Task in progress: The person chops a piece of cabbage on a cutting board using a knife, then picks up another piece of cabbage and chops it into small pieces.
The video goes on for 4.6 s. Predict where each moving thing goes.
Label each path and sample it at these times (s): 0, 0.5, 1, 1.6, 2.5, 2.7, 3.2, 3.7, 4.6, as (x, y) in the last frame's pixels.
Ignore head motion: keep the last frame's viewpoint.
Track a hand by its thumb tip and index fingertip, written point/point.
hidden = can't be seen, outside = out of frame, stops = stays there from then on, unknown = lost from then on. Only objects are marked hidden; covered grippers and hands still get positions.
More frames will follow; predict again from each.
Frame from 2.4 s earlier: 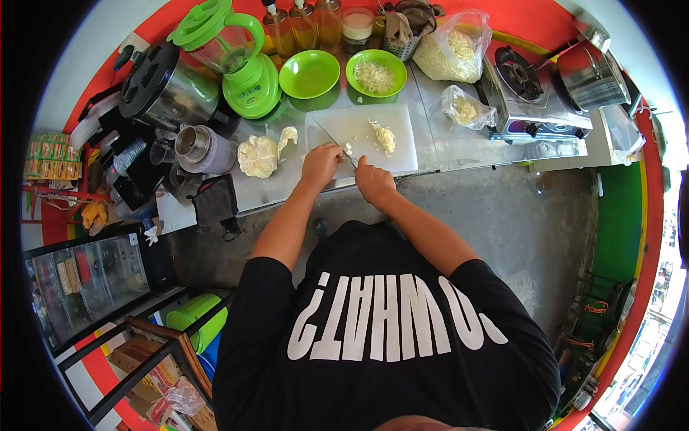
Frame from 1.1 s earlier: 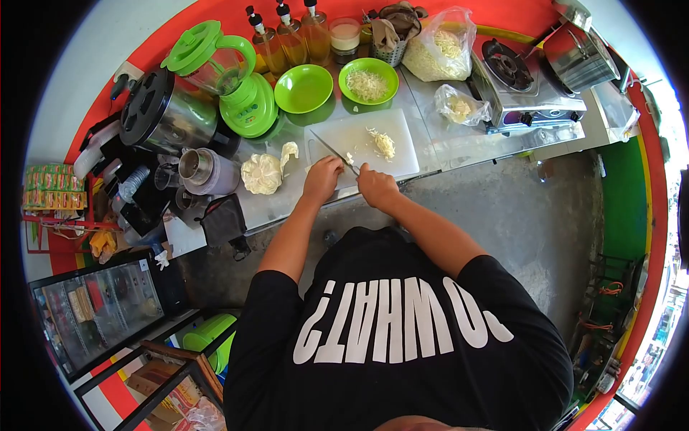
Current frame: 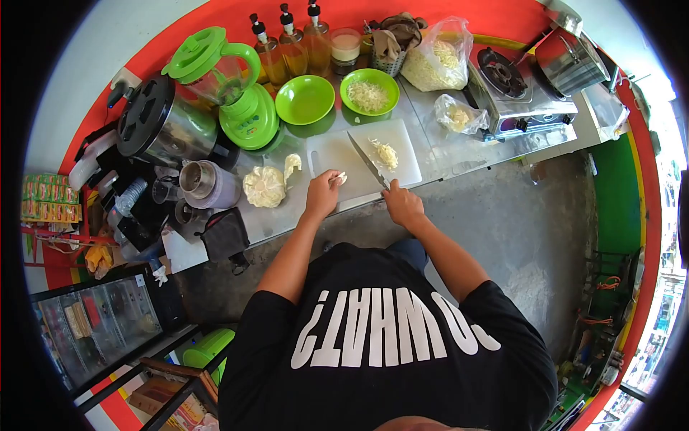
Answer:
kitchen knife: (369, 164) (380, 171) (373, 167) (360, 175) (355, 173) (349, 165) stops
small cabbage piece: (340, 178) (354, 169) (345, 168) (335, 167) (331, 168) (330, 167) (330, 168) (330, 169) (326, 177)
left hand: (341, 179)/(339, 173) (358, 172)/(354, 163) (358, 172)/(355, 168) (351, 181)/(352, 176) stops
right hand: (384, 193)/(395, 191) (407, 194)/(414, 189) (398, 185)/(404, 180) (387, 203)/(393, 196) (383, 199)/(384, 194) (379, 189)/(380, 186) (378, 192)/(379, 186) stops

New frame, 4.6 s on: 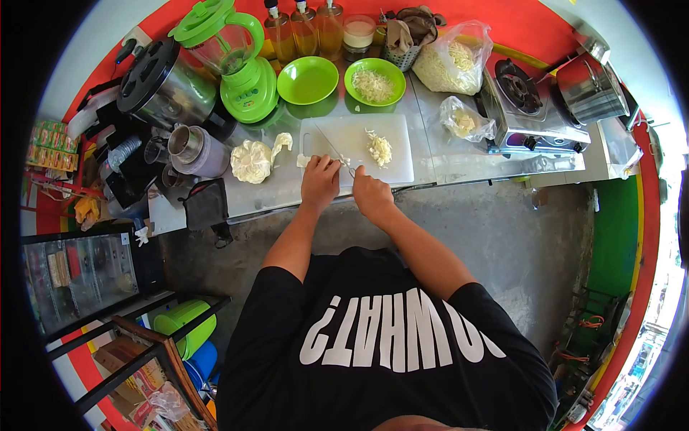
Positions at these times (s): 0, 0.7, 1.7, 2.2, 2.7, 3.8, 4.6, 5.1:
kitchen knife: (338, 154) (339, 155) (339, 156) (337, 160) (352, 154) (348, 152) stops
small cabbage piece: (313, 161) (309, 162) (307, 162) (305, 164) (304, 166) (345, 162) hidden hidden
right hand: (361, 186)/(365, 179) (360, 191)/(364, 184) (361, 194)/(365, 186) (357, 189)/(361, 186) (373, 191)/(380, 184) (359, 180)/(367, 177) (355, 187)/(365, 184) (353, 183)/(363, 180)

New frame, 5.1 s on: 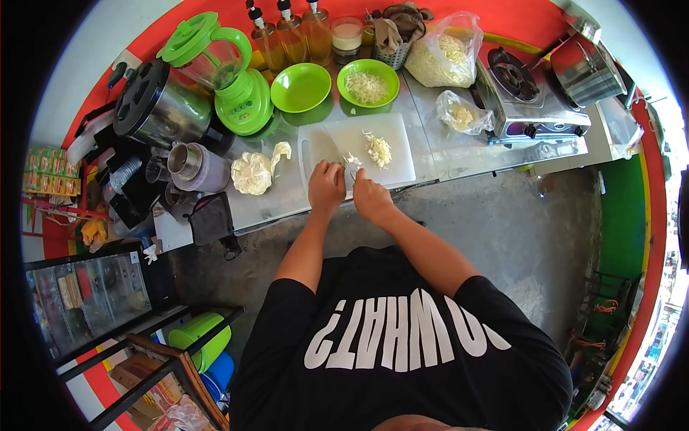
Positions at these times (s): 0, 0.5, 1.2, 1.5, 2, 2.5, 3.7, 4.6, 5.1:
kitchen knife: (343, 158) (339, 159) (342, 155) (358, 158) (356, 158) (348, 163) (338, 162) stops
small cabbage piece: hidden hidden hidden (340, 163) (330, 164) (319, 166) (314, 168) stops
right hand: (355, 187)/(364, 183) (360, 192)/(363, 185) (359, 186)/(367, 179) (376, 184)/(383, 181) (369, 186)/(377, 188) (364, 185)/(376, 190) (351, 185)/(364, 190) (345, 185)/(358, 189) (345, 191)/(359, 193)

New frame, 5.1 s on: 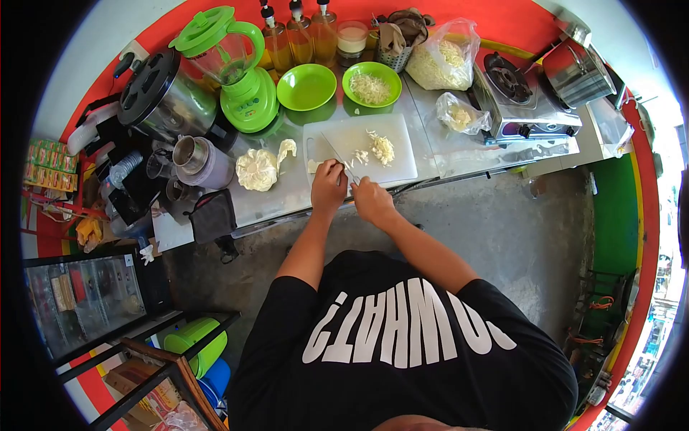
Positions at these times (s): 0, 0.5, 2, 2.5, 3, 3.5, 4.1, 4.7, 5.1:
small cabbage piece: (317, 166) (316, 165) hidden (343, 163) (342, 163) hidden hidden (339, 168) (339, 168)

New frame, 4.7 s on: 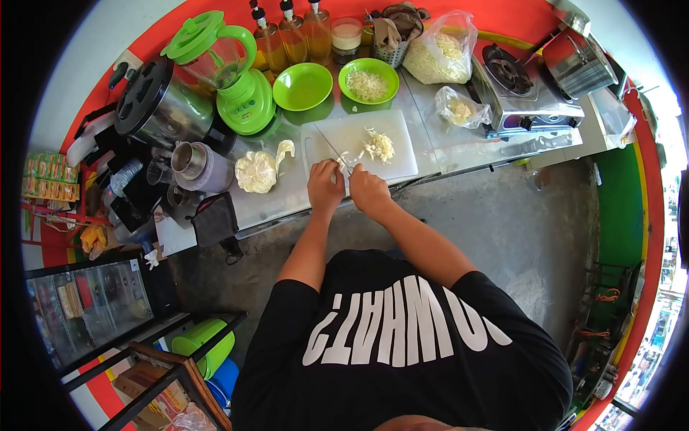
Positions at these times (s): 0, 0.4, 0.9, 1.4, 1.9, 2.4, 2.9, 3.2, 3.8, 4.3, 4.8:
kitchen knife: (337, 153) (334, 150) (336, 156) (337, 162) (333, 155) (368, 159) (360, 158) (367, 149) (365, 156) (360, 159) (358, 162)
right hand: (349, 178)/(361, 178) (347, 178)/(359, 177) (356, 188)/(360, 181) (359, 189)/(362, 185) (354, 185)/(358, 181) (377, 183)/(387, 180) (371, 187)/(381, 183) (377, 177)/(388, 177) (377, 186)/(385, 185) (378, 192)/(387, 189) (370, 194)/(381, 193)

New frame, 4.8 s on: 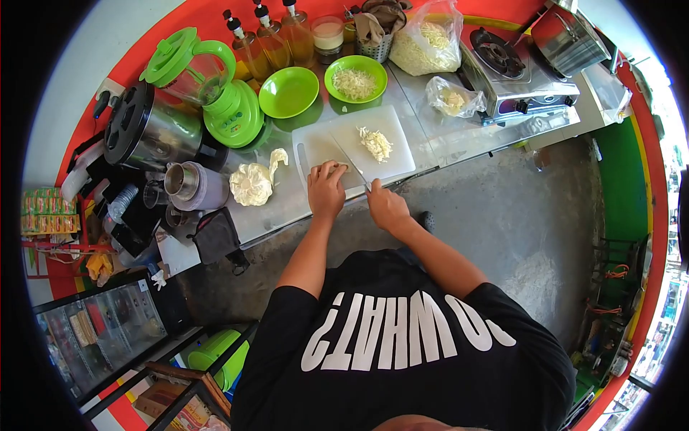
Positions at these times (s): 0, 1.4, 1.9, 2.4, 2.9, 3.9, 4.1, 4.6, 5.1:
kitchen knife: (353, 164) (347, 155) (348, 160) (345, 157) (343, 153) (339, 152) (342, 159) (340, 155) (339, 154)
right hand: (368, 196)/(379, 194) (360, 186)/(370, 185) (364, 191)/(371, 189) (359, 191)/(370, 190) (358, 186)/(368, 187) (355, 185)/(364, 183) (356, 190)/(366, 189) (356, 190)/(365, 188) (353, 186)/(363, 182)

